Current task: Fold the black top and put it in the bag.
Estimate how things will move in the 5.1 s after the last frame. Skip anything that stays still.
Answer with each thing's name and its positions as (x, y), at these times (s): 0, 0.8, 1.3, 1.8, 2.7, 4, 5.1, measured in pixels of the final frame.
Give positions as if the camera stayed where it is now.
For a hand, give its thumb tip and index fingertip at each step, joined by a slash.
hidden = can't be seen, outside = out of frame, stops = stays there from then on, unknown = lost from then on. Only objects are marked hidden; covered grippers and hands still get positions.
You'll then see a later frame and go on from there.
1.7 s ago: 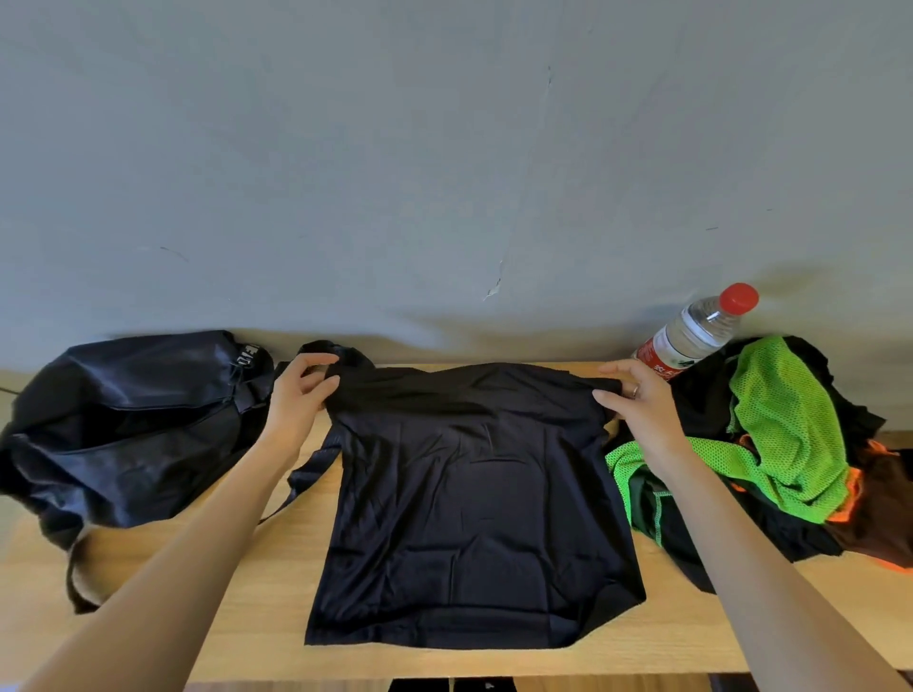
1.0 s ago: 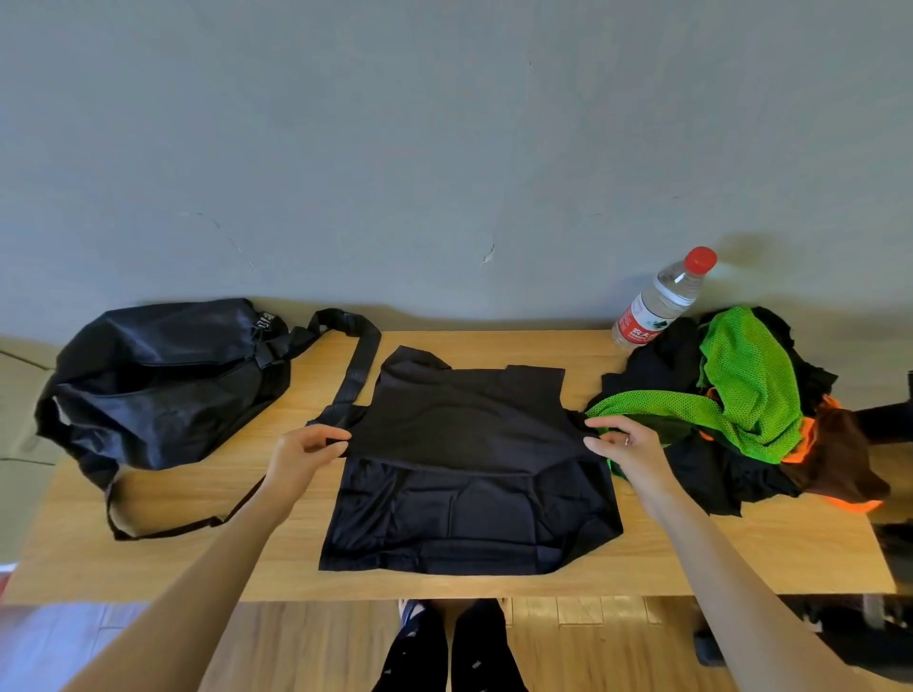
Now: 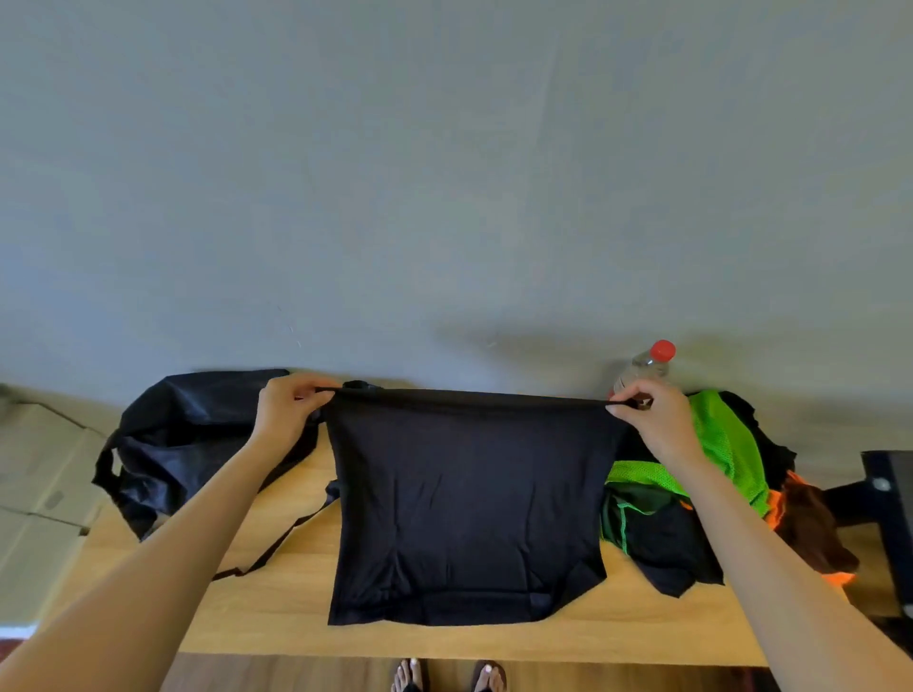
black top: (468, 502) (472, 358) (454, 478) (452, 524) (460, 488) (470, 496) (465, 527)
left hand: (325, 396)/(338, 387) (290, 314)/(301, 305) (299, 513)/(312, 504) (297, 554)/(308, 540) (349, 443)/(353, 439) (439, 527)/(448, 458) (422, 529)/(462, 468)
right hand: (605, 410)/(610, 404) (657, 351)/(663, 344) (612, 523)/(612, 522) (601, 551)/(600, 550) (557, 448)/(557, 445) (492, 537)/(506, 482) (493, 559)/(487, 524)

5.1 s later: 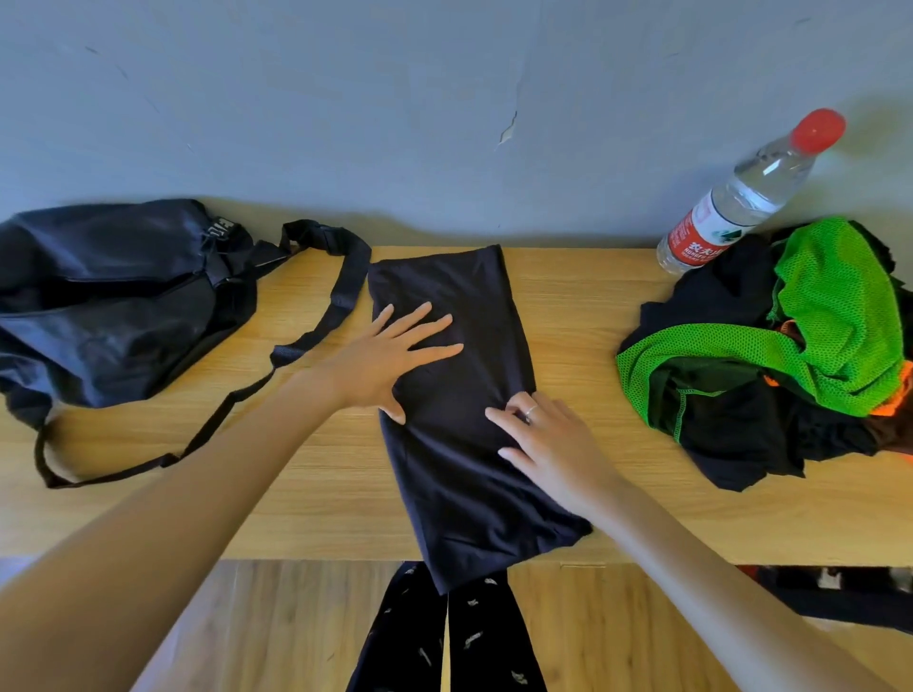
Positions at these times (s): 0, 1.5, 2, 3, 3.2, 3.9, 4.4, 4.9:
black top: (464, 414) (469, 404) (474, 394) (473, 435) (475, 450) stops
left hand: (407, 415)/(460, 337) (432, 246)/(416, 220) (422, 223)/(421, 204) (394, 387)/(404, 374) (397, 448)/(406, 441) (395, 520)/(405, 523) (399, 399)/(398, 376) (413, 365)/(409, 355)
right hand: (502, 453)/(495, 410) (527, 252)/(542, 240) (537, 231)/(537, 226) (555, 386)/(553, 377) (558, 440)/(556, 431) (540, 521)/(537, 515) (543, 422)/(540, 404) (535, 371)/(545, 365)

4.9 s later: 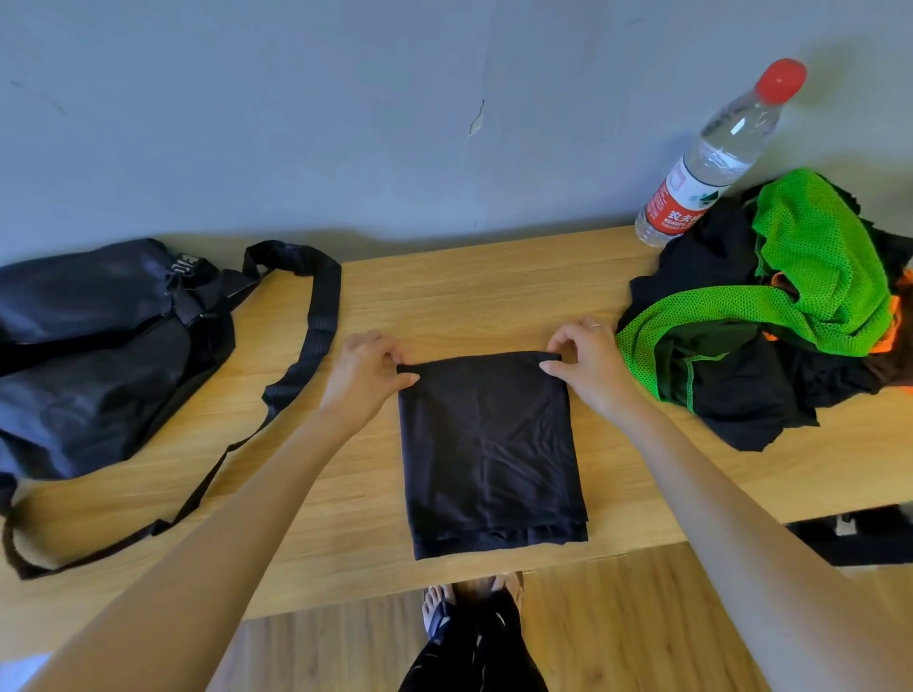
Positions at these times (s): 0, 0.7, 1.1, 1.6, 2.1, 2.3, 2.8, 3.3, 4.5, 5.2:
black top: (491, 452) (490, 303) (493, 338) (498, 350) (504, 355) (507, 353) (505, 358) (500, 340) (27, 317) outside
left hand: (412, 376)/(407, 366) (414, 254)/(413, 241) (414, 347)/(424, 330) (433, 386)/(439, 368) (440, 391)/(448, 380) (429, 366)/(409, 328) (448, 375)/(436, 343) (431, 346)/(441, 320) outside outside
right hand: (538, 362)/(547, 354) (560, 247)/(571, 234) (566, 335)/(574, 327) (572, 355)/(574, 348) (605, 356)/(579, 353) (593, 320)/(580, 300) (549, 335)/(563, 310) (553, 318)/(545, 279) (114, 318)/(80, 274) (64, 348)/(37, 306)

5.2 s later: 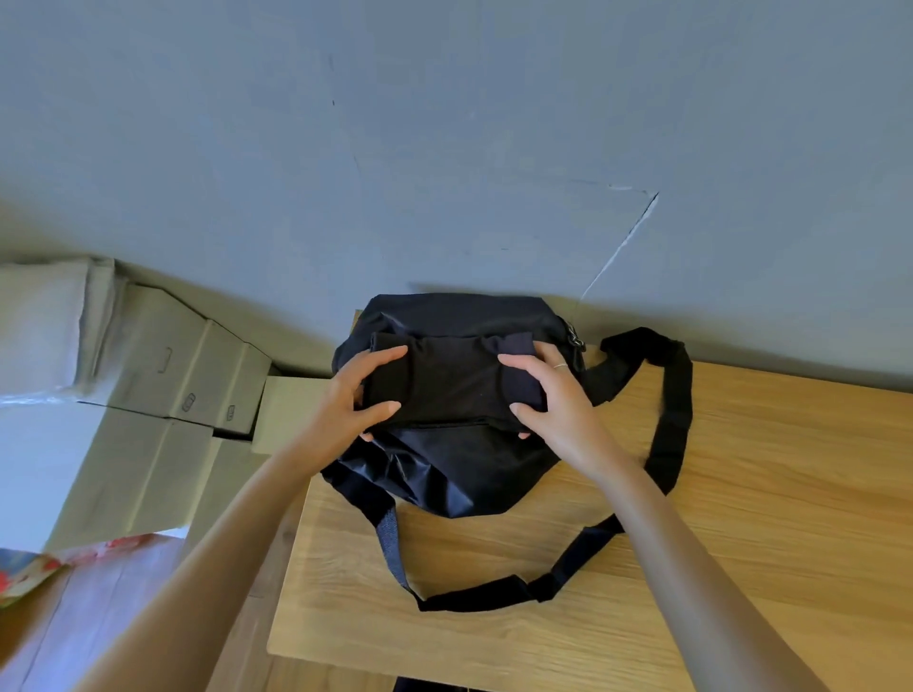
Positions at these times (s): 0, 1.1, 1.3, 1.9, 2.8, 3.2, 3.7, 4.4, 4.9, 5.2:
black top: (454, 380) (459, 380) (478, 379) (468, 376) (469, 380) (464, 380) (460, 381) (457, 383) (452, 395) (478, 387)
black shoulder bag: (449, 432) (449, 432) (449, 432) (452, 411) (452, 411) (455, 412) (456, 414) (468, 410) stops
left hand: (399, 401)/(412, 346) (410, 402)/(422, 359) (443, 384)/(446, 341) (502, 437)/(512, 391) (502, 437)/(517, 398) (496, 448)/(504, 410) (497, 446)/(515, 400) (504, 448)/(522, 405) (508, 459)/(518, 419) (505, 444)/(519, 397)
right hand: (510, 400)/(497, 355) (508, 401)/(499, 345) (542, 377)/(535, 327) (536, 405)/(537, 339) (556, 377)/(548, 354) (549, 333)/(549, 326) (542, 359)/(540, 349) (537, 341)/(510, 302) (517, 324)/(506, 290) (520, 336)/(508, 305)

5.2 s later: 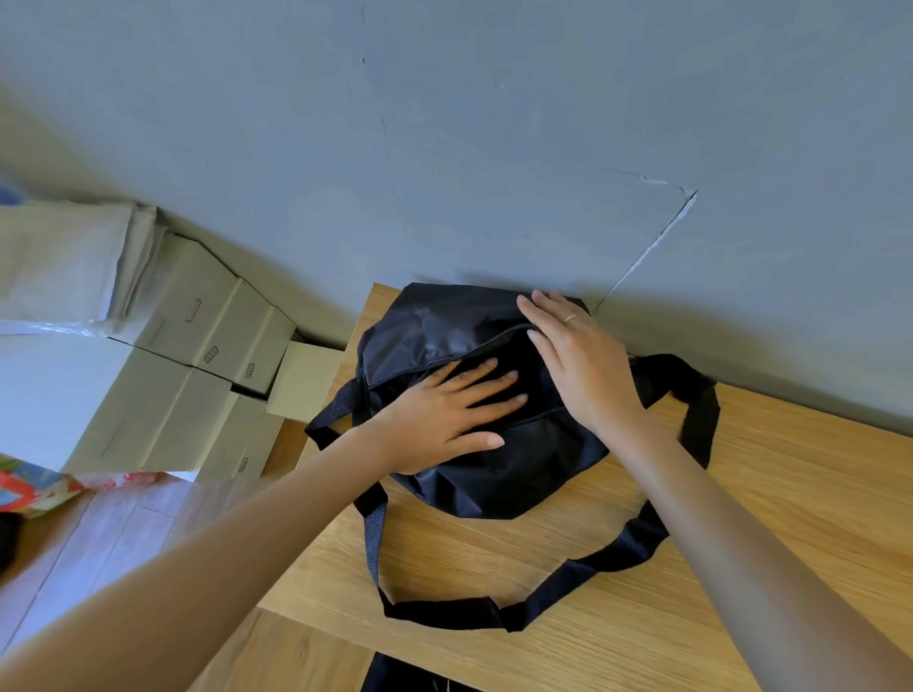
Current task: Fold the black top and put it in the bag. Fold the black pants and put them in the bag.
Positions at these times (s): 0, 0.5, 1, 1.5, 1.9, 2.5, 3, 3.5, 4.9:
black shoulder bag: (481, 402) (485, 393) (483, 392) (453, 369) stops
left hand: (500, 436)/(522, 392) (458, 435)/(475, 403) (439, 456)/(463, 401) (567, 492)/(593, 428) (864, 590)/(888, 514) outside outside outside unknown
right hand: (532, 329)/(525, 295) (503, 432)/(500, 410) (469, 441)/(469, 398) (658, 497)/(647, 436) outside outside outside outside unknown

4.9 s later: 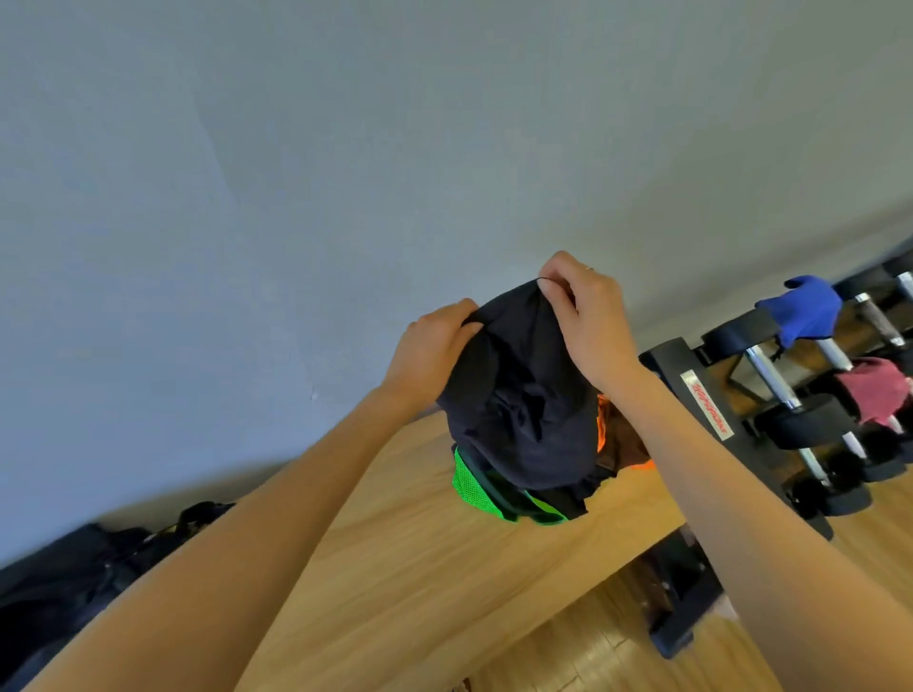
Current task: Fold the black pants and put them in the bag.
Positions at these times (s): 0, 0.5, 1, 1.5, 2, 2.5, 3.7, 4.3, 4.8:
black pants: (521, 392) (357, 470) (354, 555) (359, 566) (362, 571) (354, 557) (338, 510) (244, 402) (293, 507)
left hand: (475, 319)/(476, 331) (305, 456)/(314, 460) (324, 616)/(332, 605) (274, 514)/(260, 495) (282, 524)/(271, 521) (295, 537)/(285, 520) (208, 539)/(210, 536) outside (20, 629)/(20, 630)
right hand: (545, 277)/(544, 293) (376, 423)/(384, 434) (391, 573)/(397, 584) (301, 481)/(287, 462) (291, 478)/(280, 461) (294, 447)/(286, 441) (396, 390)/(388, 387) (406, 261)/(395, 240) (455, 438)/(444, 430)

